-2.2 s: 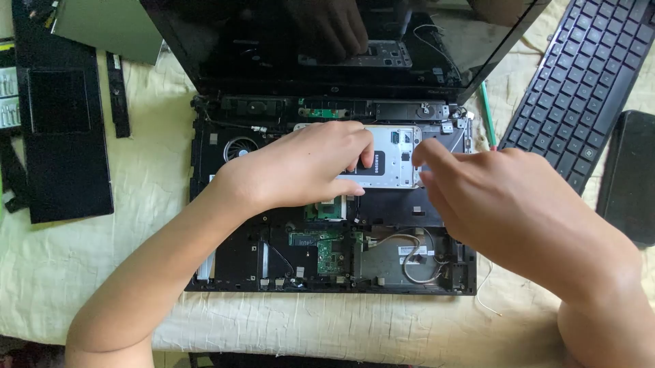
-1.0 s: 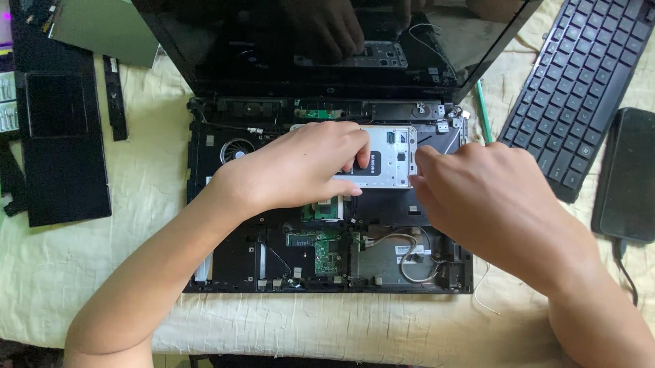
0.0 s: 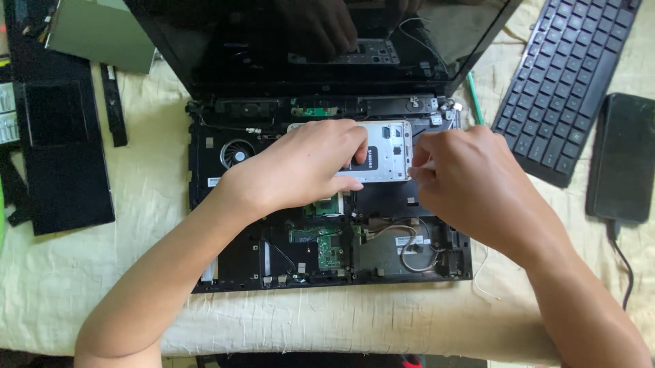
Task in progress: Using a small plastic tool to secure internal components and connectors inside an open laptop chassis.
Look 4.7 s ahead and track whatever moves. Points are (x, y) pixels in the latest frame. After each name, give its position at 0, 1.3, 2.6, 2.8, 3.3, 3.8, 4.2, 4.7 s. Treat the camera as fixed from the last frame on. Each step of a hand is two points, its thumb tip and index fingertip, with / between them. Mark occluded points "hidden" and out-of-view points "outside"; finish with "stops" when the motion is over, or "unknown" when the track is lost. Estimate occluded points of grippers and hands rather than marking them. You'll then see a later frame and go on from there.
black smartphone: (622, 157) (622, 157) outside outside outside outside outside outside
left hand: (355, 189)/(353, 166) (361, 186)/(351, 169) stops
right hand: (439, 172)/(422, 188) outside outside outside outside outside outside outside

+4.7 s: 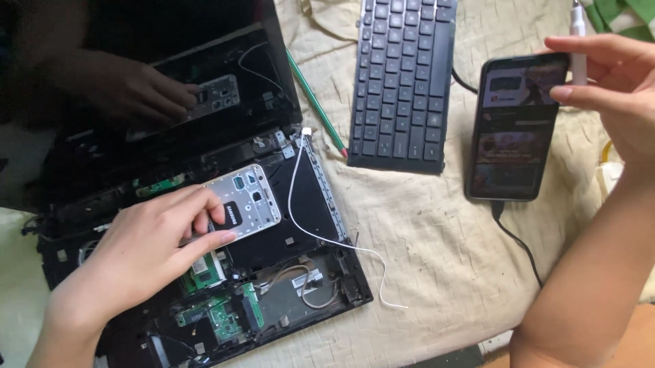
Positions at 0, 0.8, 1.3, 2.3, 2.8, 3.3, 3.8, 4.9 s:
small white screwdriver: (578, 45) (582, 46) (584, 37) (572, 39) (562, 36) (566, 38) (565, 39) (573, 33)
right hand: (551, 93)/(553, 38) (558, 81)/(554, 35) (560, 76)/(554, 34) (551, 72)/(544, 35) (542, 67)/(534, 34) (544, 70)/(538, 36) (547, 69)/(539, 36) (547, 69)/(543, 31)

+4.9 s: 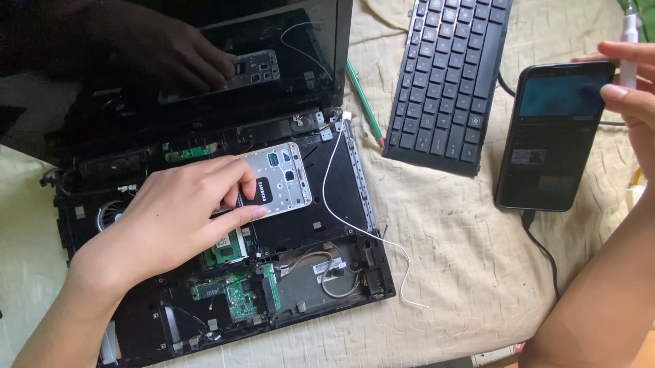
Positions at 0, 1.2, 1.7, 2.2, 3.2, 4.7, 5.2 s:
black smartphone: (553, 137) (555, 137) (554, 136) (553, 137) (529, 143) stops
small white screwdriver: (629, 49) (636, 48) (633, 51) (629, 49) (579, 63) hidden (573, 80)
right hand: (597, 82)/(597, 45) (606, 86)/(605, 46) (596, 96)/(603, 44) (603, 87)/(603, 45) (563, 42)/(571, 22) unknown

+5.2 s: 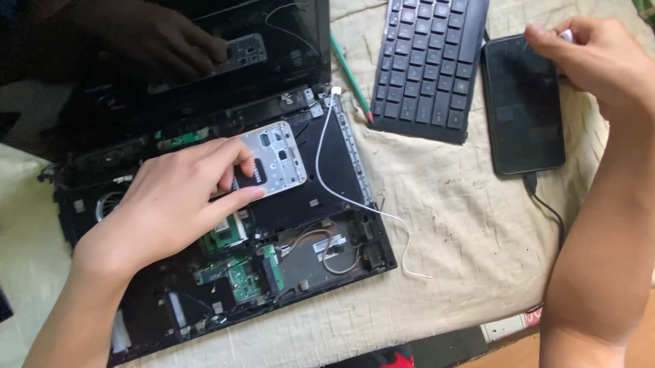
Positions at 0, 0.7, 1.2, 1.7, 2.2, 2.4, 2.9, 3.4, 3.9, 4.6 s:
small white screwdriver: (566, 38) (578, 71) (572, 80) (570, 79) (565, 79) (565, 79) (563, 80) (561, 77) (559, 74) (553, 78)
right hand: (527, 25)/(551, 52) (534, 104)/(533, 45) (537, 111)/(528, 48) (533, 108)/(530, 49) (533, 102)/(528, 47) (533, 104)/(529, 48) (531, 101)/(528, 50) (526, 97)/(525, 46) (527, 92)/(526, 44) (518, 100)/(516, 53)

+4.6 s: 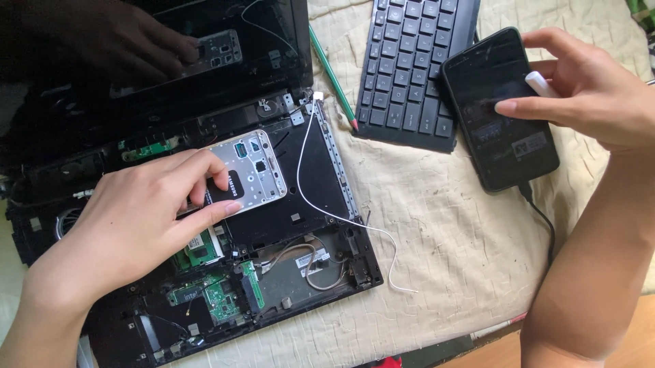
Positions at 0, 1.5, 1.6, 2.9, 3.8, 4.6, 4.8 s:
black smartphone: (500, 110) (519, 113) stops
small white screwdriver: (541, 86) hidden (538, 45) (297, 77) (299, 81) stops
left hand: (232, 211)/(220, 193) (230, 212)/(213, 199) (231, 210)/(211, 197) (262, 247)/(241, 175) (259, 243)/(242, 178) (214, 231)/(206, 215) (171, 226)/(176, 215)

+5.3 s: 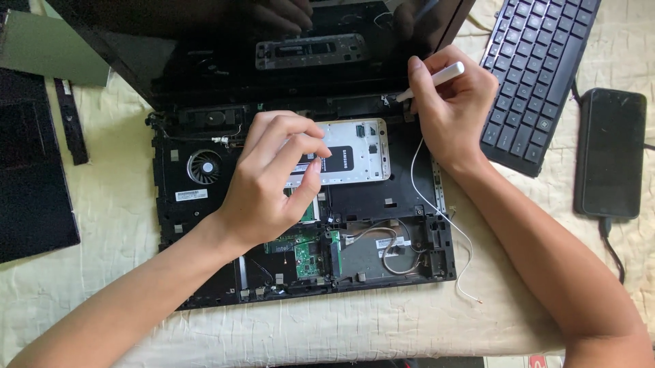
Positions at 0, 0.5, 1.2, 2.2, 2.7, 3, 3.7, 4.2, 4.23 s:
left hand: (318, 159)/(322, 158) (318, 161)/(322, 161) (320, 162)/(324, 163) (323, 164)/(328, 163) (323, 163)/(327, 163) (322, 164)/(328, 163) (324, 165)/(328, 162) (330, 160)/(328, 148) (332, 159)/(327, 146)
right hand: (413, 58)/(419, 87) (412, 60)/(417, 87) (410, 60)/(416, 87) (408, 60)/(414, 87) (412, 58)/(418, 87) (411, 59)/(417, 87) (414, 58)/(418, 87) (397, 66)/(408, 91) (391, 73)/(400, 94)

